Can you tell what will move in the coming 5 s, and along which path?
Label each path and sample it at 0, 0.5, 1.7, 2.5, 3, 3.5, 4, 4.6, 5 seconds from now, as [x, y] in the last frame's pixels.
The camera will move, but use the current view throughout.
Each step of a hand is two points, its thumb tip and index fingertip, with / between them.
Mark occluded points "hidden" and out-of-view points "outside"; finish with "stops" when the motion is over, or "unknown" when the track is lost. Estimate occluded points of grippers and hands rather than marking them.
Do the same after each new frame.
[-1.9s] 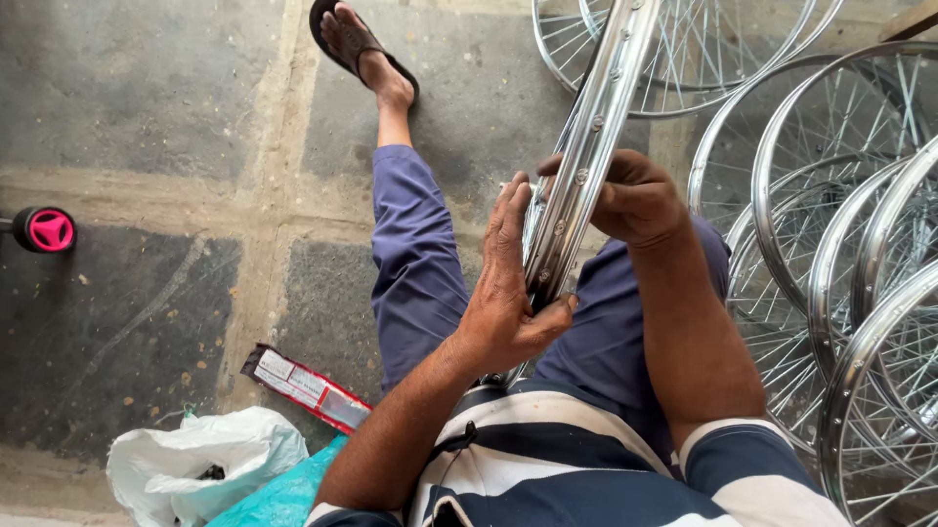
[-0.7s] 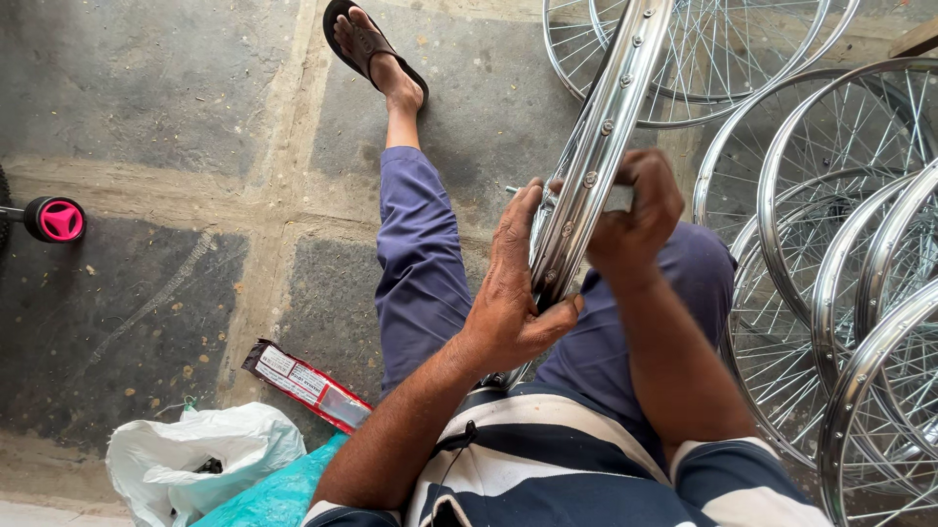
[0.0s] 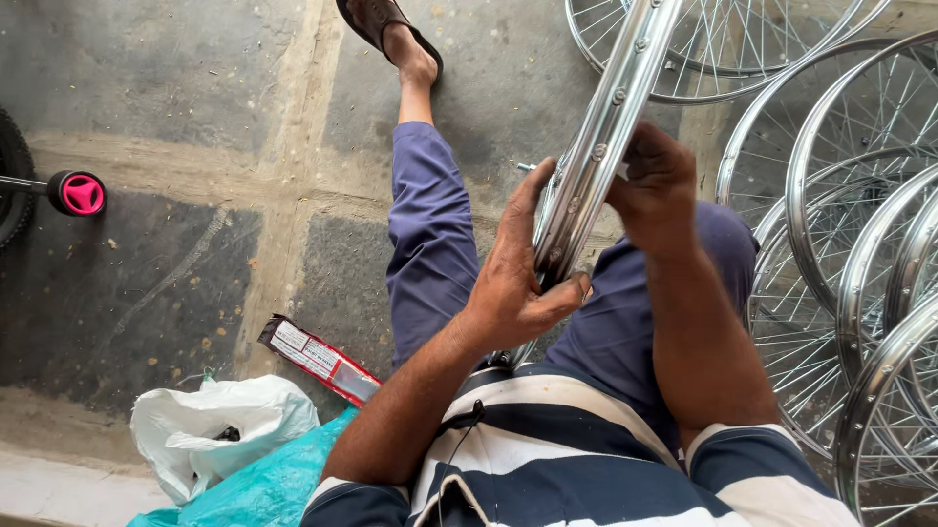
chrome spoked bicycle wheel: [592, 161] [595, 175] [578, 176] [579, 154] [585, 157] [586, 155] [587, 160] [571, 160] [577, 162]
small round metal spoke wrench: [621, 171] [677, 84] [620, 182] hidden hidden hidden hidden [623, 121] hidden
left hand: [577, 284]/[537, 165] [590, 259]/[572, 128] [544, 164]/[562, 131] [561, 140]/[586, 130] [551, 157]/[580, 153] [553, 152]/[581, 168] [567, 300]/[546, 199] [562, 274]/[538, 166] [566, 277]/[527, 154]
right hand: [589, 177]/[596, 139] [675, 106]/[696, 94] [587, 153]/[602, 124] [583, 178]/[607, 127] [561, 166]/[588, 130] [582, 188]/[583, 128] [594, 146]/[581, 132] [617, 152]/[629, 127] [602, 154]/[582, 132]

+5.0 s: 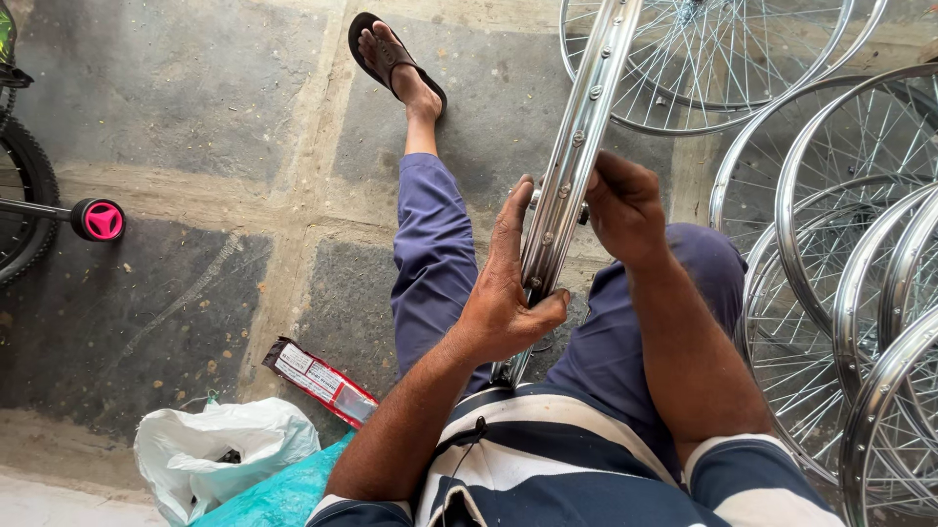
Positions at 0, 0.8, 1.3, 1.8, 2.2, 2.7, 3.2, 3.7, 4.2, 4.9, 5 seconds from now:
chrome spoked bicycle wheel: [566, 190] [578, 180] [573, 194] [582, 179] [565, 183] [583, 173] [584, 179] [547, 197] [541, 196] [549, 195] [553, 193]
small round metal spoke wrench: hidden hidden hidden [576, 181] [594, 160] [618, 129] [572, 159] [523, 191] [515, 194] [527, 206] [530, 197]
left hand: [557, 300]/[517, 183] [558, 304]/[541, 188] [568, 298]/[539, 190] [557, 275]/[520, 173] [546, 259]/[520, 162] [569, 226]/[543, 113] [586, 229]/[575, 104] [514, 199]/[548, 191] [506, 192]/[546, 196] [511, 193]/[543, 187] [505, 194]/[534, 179]
right hand: [590, 183]/[571, 162] [597, 211]/[576, 167] [537, 195]/[544, 161] [555, 194]/[538, 154] [579, 180]/[575, 153] [635, 142]/[637, 132] [604, 168]/[593, 139] [526, 195]/[542, 176] [521, 187]/[544, 176] [522, 206]/[550, 174] [545, 220]/[549, 182]

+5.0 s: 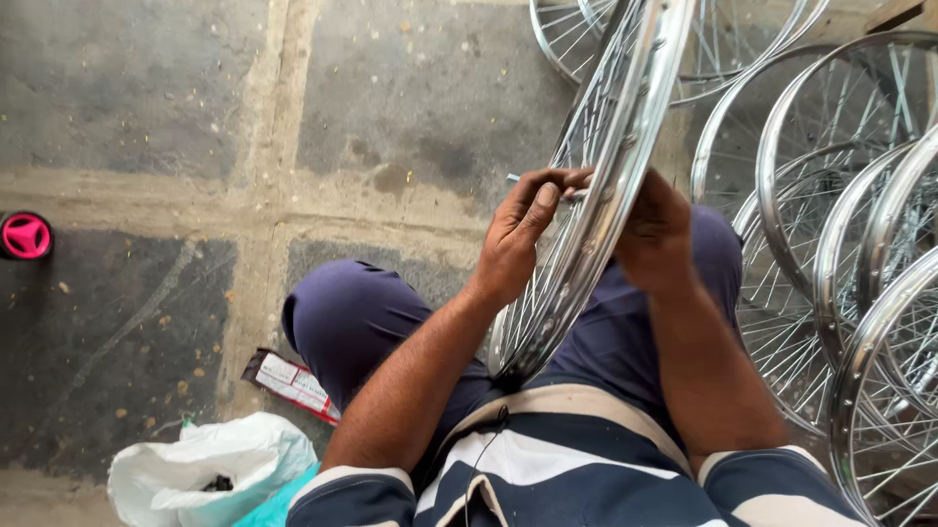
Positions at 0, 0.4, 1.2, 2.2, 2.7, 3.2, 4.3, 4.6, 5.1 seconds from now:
chrome spoked bicycle wheel: [598, 187] [618, 177] [577, 184] [578, 184] [577, 182] [562, 157] [565, 181] stops
small round metal spoke wrench: [580, 193] [610, 141] hidden hidden [623, 183] [611, 125] [598, 151] [606, 192] [596, 180]
left hand: [544, 190]/[568, 173] [568, 220]/[587, 211] [531, 186]/[559, 194] [528, 196]/[556, 204] [526, 186]/[560, 174] [566, 280]/[533, 179] [575, 295]/[542, 196] [573, 305]/[538, 205] [579, 312]/[559, 214]
right hand: [596, 217]/[601, 178] [629, 154]/[630, 132] [609, 160]/[579, 144] [618, 200]/[569, 177] [575, 184]/[606, 152] [597, 153]/[629, 117] [593, 163]/[604, 146] [582, 170]/[585, 160] [589, 182]/[590, 149]

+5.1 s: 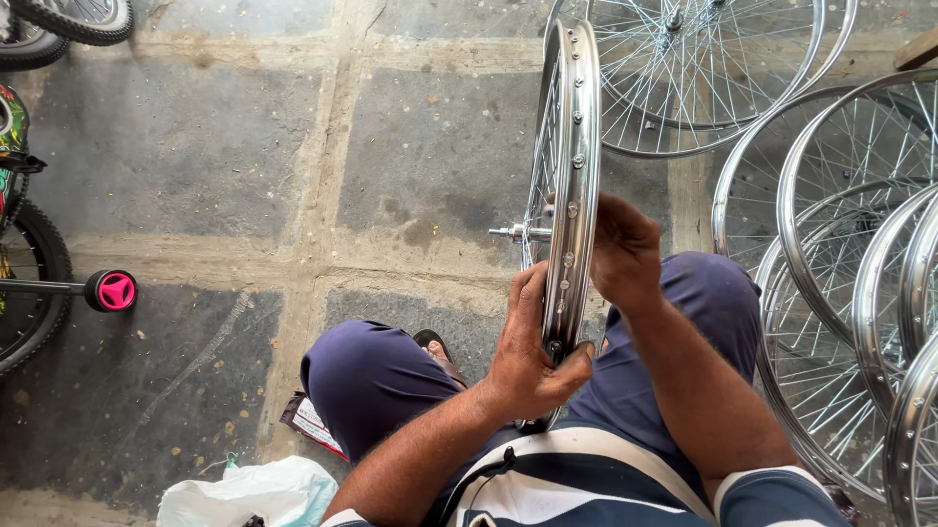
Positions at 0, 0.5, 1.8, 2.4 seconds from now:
chrome spoked bicycle wheel: [566, 231] [588, 239] [567, 243] [562, 224]
small round metal spoke wrench: [590, 227] [579, 216] [602, 259] hidden
left hand: [578, 350]/[554, 259] [590, 360]/[561, 259] [539, 241]/[567, 230] [573, 315]/[514, 223]
right hand: [585, 228]/[583, 200] [579, 229]/[595, 211] [547, 264]/[547, 224] [589, 204]/[580, 186]

